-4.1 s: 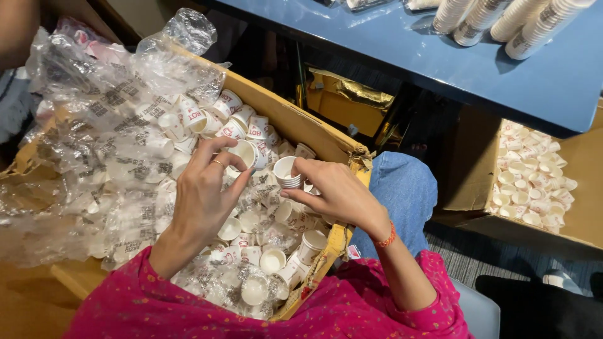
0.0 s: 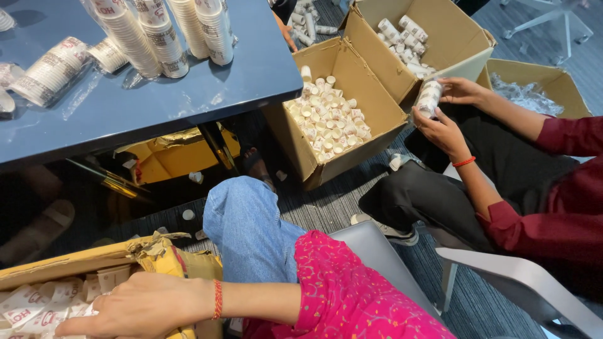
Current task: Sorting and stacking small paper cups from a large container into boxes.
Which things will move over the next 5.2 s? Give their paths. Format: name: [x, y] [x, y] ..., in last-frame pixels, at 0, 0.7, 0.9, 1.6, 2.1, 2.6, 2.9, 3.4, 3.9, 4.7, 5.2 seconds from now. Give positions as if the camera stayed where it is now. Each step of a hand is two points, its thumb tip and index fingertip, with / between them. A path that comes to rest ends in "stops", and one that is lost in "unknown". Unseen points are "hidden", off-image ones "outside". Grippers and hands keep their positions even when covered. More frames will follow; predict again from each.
short stack of nested paper cups: hidden outside outside outside outside outside outside outside outside outside [40, 335]
right hand: [97, 336]/[62, 333] outside outside outside outside outside outside outside outside outside/[14, 328] outside/[29, 324]

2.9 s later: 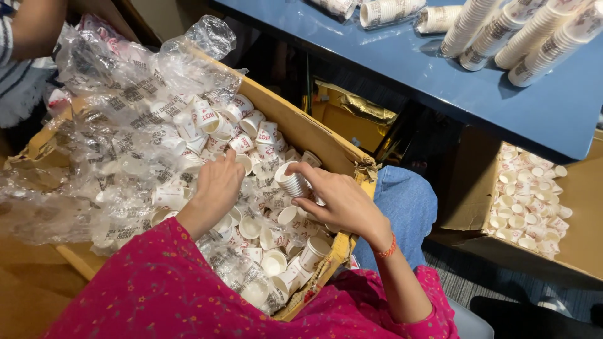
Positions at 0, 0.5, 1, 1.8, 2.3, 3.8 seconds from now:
short stack of nested paper cups: [293, 180] [294, 181] [296, 184] [304, 180] [304, 160] [290, 198]
white paper cup with red print: [242, 165] [252, 147] [253, 150] [297, 174] hidden hidden
left hand: [229, 180]/[231, 179] [245, 167]/[246, 158] [265, 162]/[242, 166] [288, 193]/[299, 172] [273, 200]/[292, 177] [219, 106]/[231, 100]
right hand: [293, 201]/[291, 169] [294, 203]/[293, 169] [293, 202]/[293, 165] [302, 198]/[303, 145] [305, 186]/[309, 150] [296, 204]/[290, 166]

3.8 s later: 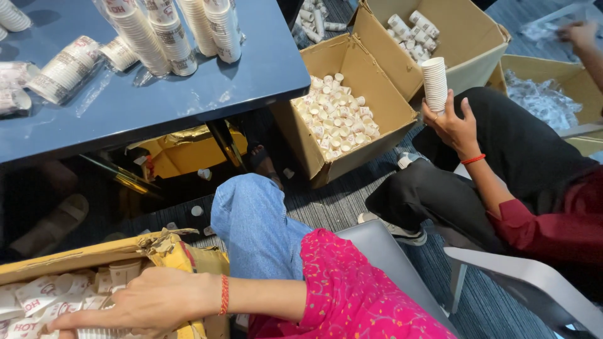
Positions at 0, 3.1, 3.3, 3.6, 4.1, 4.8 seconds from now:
short stack of nested paper cups: [97, 333] [62, 320] [65, 322] [69, 322] [78, 318] [65, 331]
right hand: [119, 324]/[54, 315] [107, 321]/[43, 300] [100, 324]/[42, 301] [103, 335]/[46, 304] [121, 329]/[57, 300] [116, 325]/[41, 316]

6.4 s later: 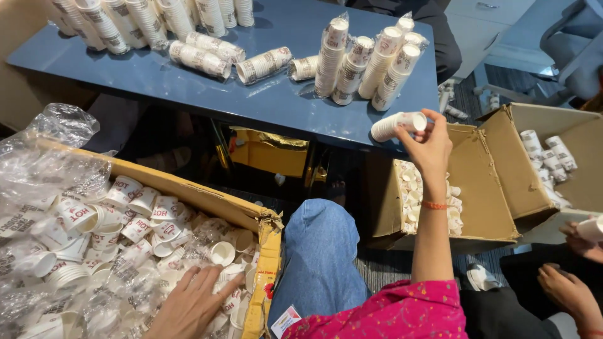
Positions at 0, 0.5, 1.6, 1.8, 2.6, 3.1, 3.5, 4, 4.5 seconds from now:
short stack of nested paper cups: [398, 126] [390, 115] [386, 110] [384, 113] [376, 110] stops
white paper cup with red print: hidden hidden hidden hidden [192, 240] [223, 226] [380, 110] [389, 87] [396, 80]
white paper cup with red print: hidden hidden hidden hidden hidden [157, 245] [171, 260] [186, 265] [192, 268]
left hand: [212, 303]/[235, 268] [230, 300]/[231, 280] [210, 303]/[220, 267] [214, 302]/[215, 273] [189, 252]/[186, 239] [139, 241]/[151, 252] [167, 247]/[167, 249] [180, 254]/[182, 252] [186, 257]/[190, 258]
right hand: [397, 129]/[424, 113] [379, 126]/[415, 110] [381, 95]/[408, 81] [378, 104]/[400, 93] [255, 226]/[259, 191] [226, 250]/[223, 209] [372, 130]/[400, 107] [388, 100]/[390, 84] [391, 83]/[399, 75]

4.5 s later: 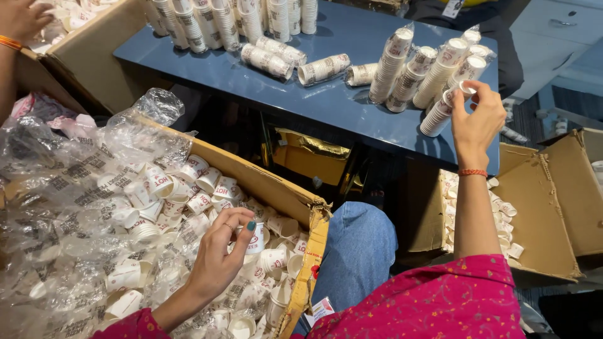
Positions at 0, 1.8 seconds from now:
white paper cup with red print: [463, 91] [456, 106]
white paper cup with red print: [253, 238] [454, 159]
left hand: [250, 226]/[251, 229] [242, 268]/[237, 256]
right hand: [457, 93]/[467, 86] [464, 150]/[465, 136]

